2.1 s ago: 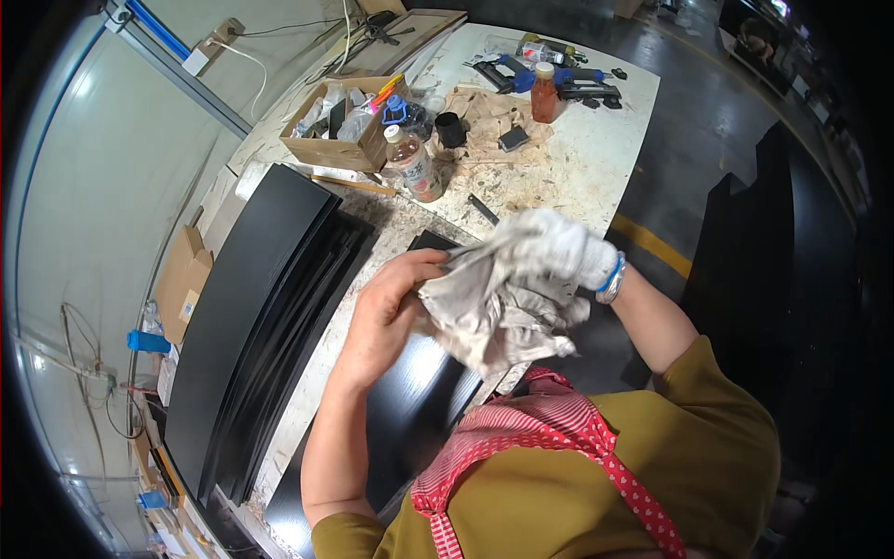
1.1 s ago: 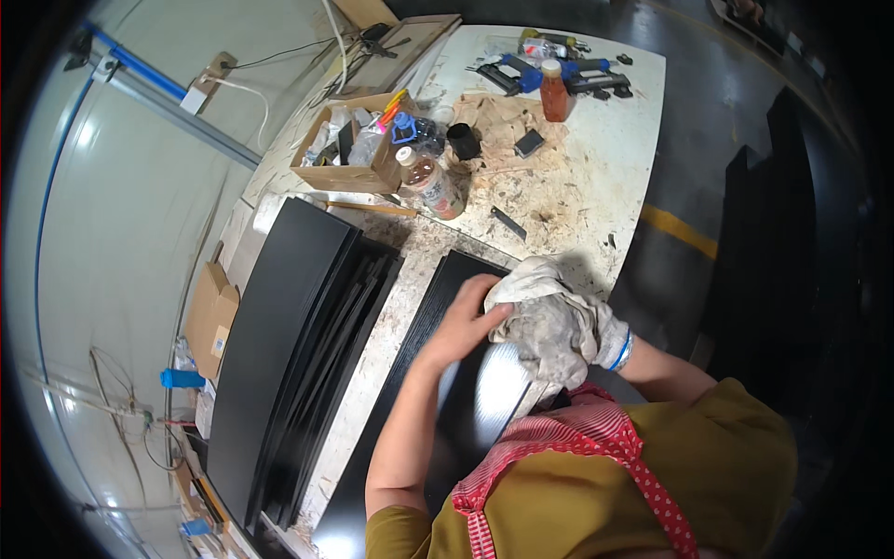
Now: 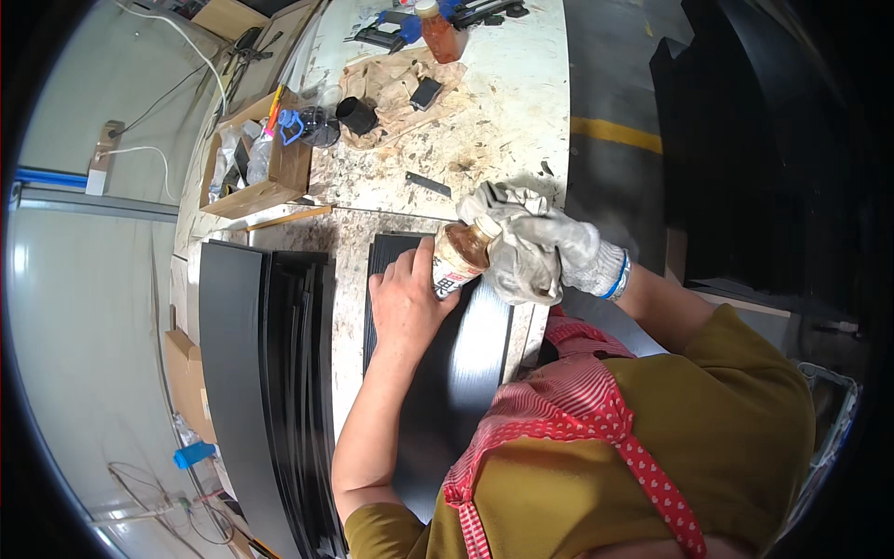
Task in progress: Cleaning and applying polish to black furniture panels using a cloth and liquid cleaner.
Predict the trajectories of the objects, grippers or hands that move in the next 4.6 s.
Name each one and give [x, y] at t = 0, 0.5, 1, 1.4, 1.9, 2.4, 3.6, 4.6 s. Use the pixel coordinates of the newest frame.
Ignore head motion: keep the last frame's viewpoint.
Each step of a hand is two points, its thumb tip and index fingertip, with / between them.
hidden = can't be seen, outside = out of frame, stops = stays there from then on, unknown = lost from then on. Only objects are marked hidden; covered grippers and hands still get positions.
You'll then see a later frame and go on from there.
stained white cloth: [520, 254] [522, 263] [522, 253] [511, 241] [553, 236] [420, 255] [515, 236] [522, 222]
labeled plastic bottle of cleaner: [458, 257] [454, 297] [464, 307] [436, 249] [326, 164] [341, 157] stops
left hand: [449, 294]/[427, 242] [440, 325]/[427, 275] [445, 334]/[438, 285] [433, 276]/[407, 228] [347, 164]/[316, 160] [418, 326]/[379, 307] unknown
right hand: [516, 233]/[491, 211] [518, 238]/[494, 218] [527, 218]/[507, 222] [530, 190]/[499, 200] [571, 192]/[534, 199] [421, 250]/[413, 240] [473, 214]/[474, 221] [506, 223]/[500, 216]

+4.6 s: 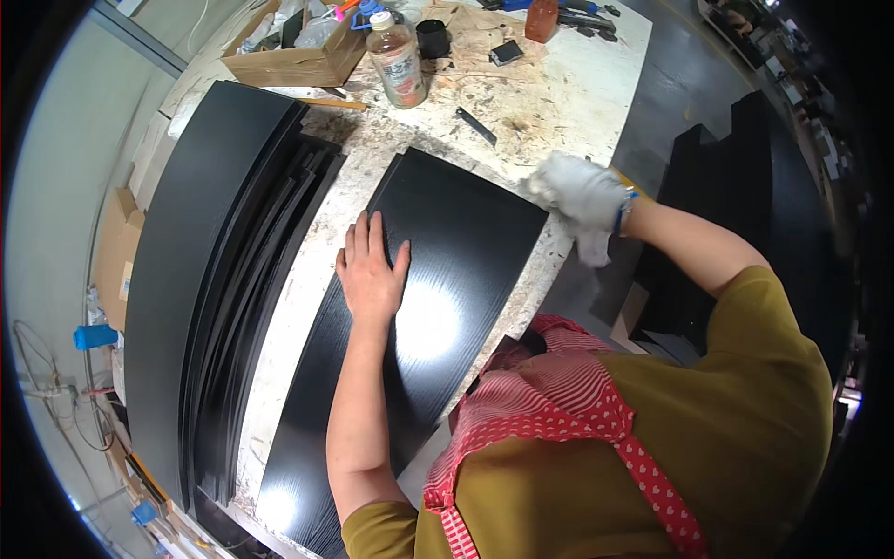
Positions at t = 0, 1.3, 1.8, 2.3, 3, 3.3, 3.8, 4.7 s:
stained white cloth: [559, 196] [501, 186] [576, 185] [545, 287] [453, 421] [520, 281] [479, 321] [477, 327]
left hand: [404, 246]/[374, 215] [401, 246]/[376, 214] [395, 244]/[371, 212] [361, 303]/[341, 270] [304, 471]/[281, 452] stops
right hand: [545, 189]/[539, 182] [457, 135]/[454, 124] [573, 166]/[567, 153] [525, 273]/[511, 267] [448, 399]/[433, 385] [512, 262]/[502, 252] [482, 304]/[469, 309] [478, 314]/[467, 306]

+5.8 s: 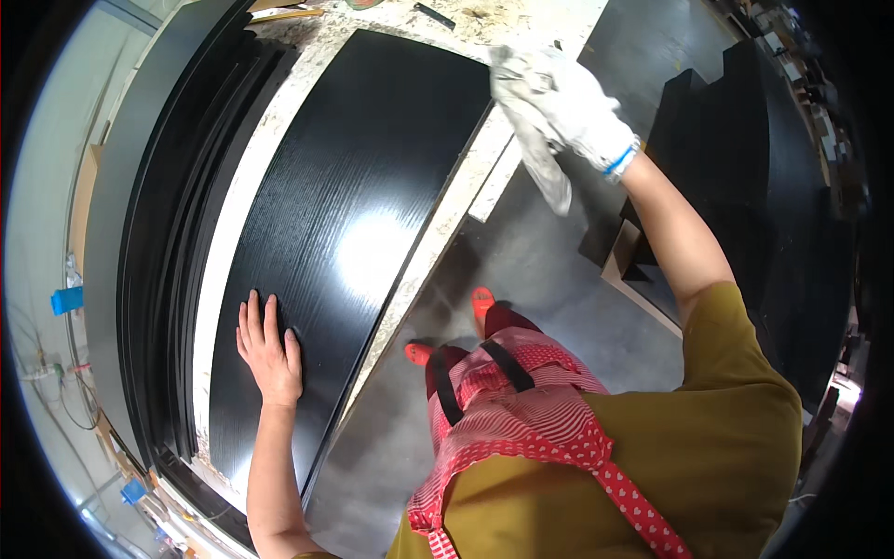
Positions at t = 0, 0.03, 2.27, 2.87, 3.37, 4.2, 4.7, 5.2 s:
stained white cloth: [525, 112] [508, 113] [433, 232] [313, 420] [298, 485] [305, 480] [335, 440] [256, 476]
left hand: [287, 333]/[267, 299] [286, 335]/[266, 300] [266, 381]/[238, 361] [241, 442]/[219, 429] stops
right hand: [508, 88]/[503, 79] [501, 83]/[498, 74] [402, 211]/[394, 201] [309, 421]/[299, 408] [312, 498]/[303, 493] [313, 490]/[314, 483] [342, 440]/[329, 436] [275, 486]/[265, 478]

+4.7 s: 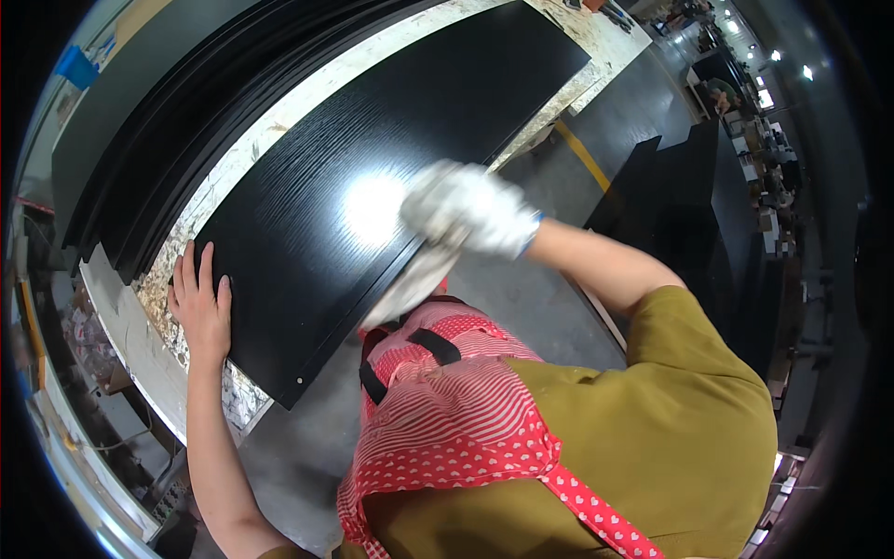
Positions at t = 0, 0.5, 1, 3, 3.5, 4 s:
stained white cloth: [430, 231] [278, 270] [250, 311] [421, 48] [479, 121] [511, 115]
right hand: [440, 230]/[425, 224] [313, 284]/[291, 278] [259, 366]/[246, 375] [394, 50]/[406, 53] [469, 135]/[457, 132] [491, 116]/[477, 116]

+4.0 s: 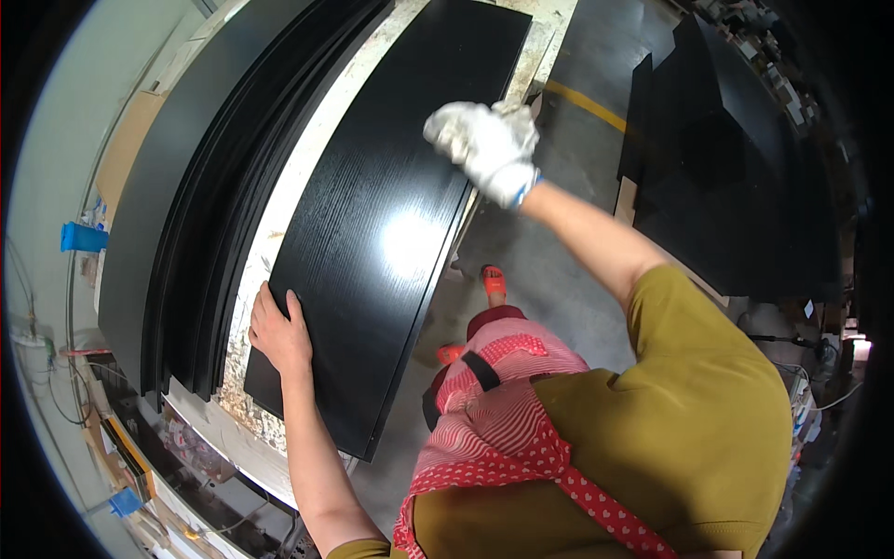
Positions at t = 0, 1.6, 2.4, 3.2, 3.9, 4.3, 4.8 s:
stained white cloth: [468, 129] [351, 122] [313, 139] [360, 66] [391, 62] [425, 13] outside
left hand: [286, 297]/[260, 288] [293, 289]/[272, 279] [299, 271]/[279, 265] [293, 282]/[276, 275] [331, 178]/[315, 179] [326, 182]/[312, 183] [325, 184]/[312, 188]
right hand: [450, 139]/[437, 146] [330, 185]/[330, 188] [318, 151]/[314, 156] [357, 73]/[361, 74] [369, 100]/[362, 104] [399, 35]/[392, 41] outside

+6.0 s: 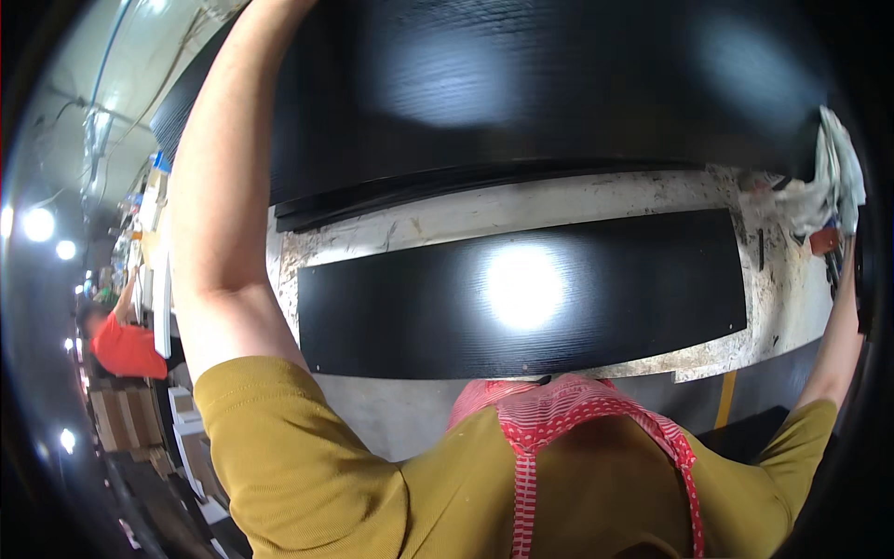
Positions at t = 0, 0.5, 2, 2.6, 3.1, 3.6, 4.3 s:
stained white cloth: [821, 182] [750, 150] [734, 216] [745, 311] [771, 334] [737, 310] [756, 315]
black wood-grain panel: [489, 84] [519, 84] [569, 70] stops
left hand: outside outside/[411, 3] [495, 269]/[504, 238] [494, 263]/[505, 235] [524, 261]/[536, 231] [655, 261]/[668, 235] [655, 261]/[669, 235]
right hand: [828, 126]/[813, 106] [753, 79]/[754, 86] [711, 201]/[706, 208] [733, 313]/[729, 308] [769, 333]/[772, 327] [724, 314]/[730, 302] [750, 319]/[752, 310]

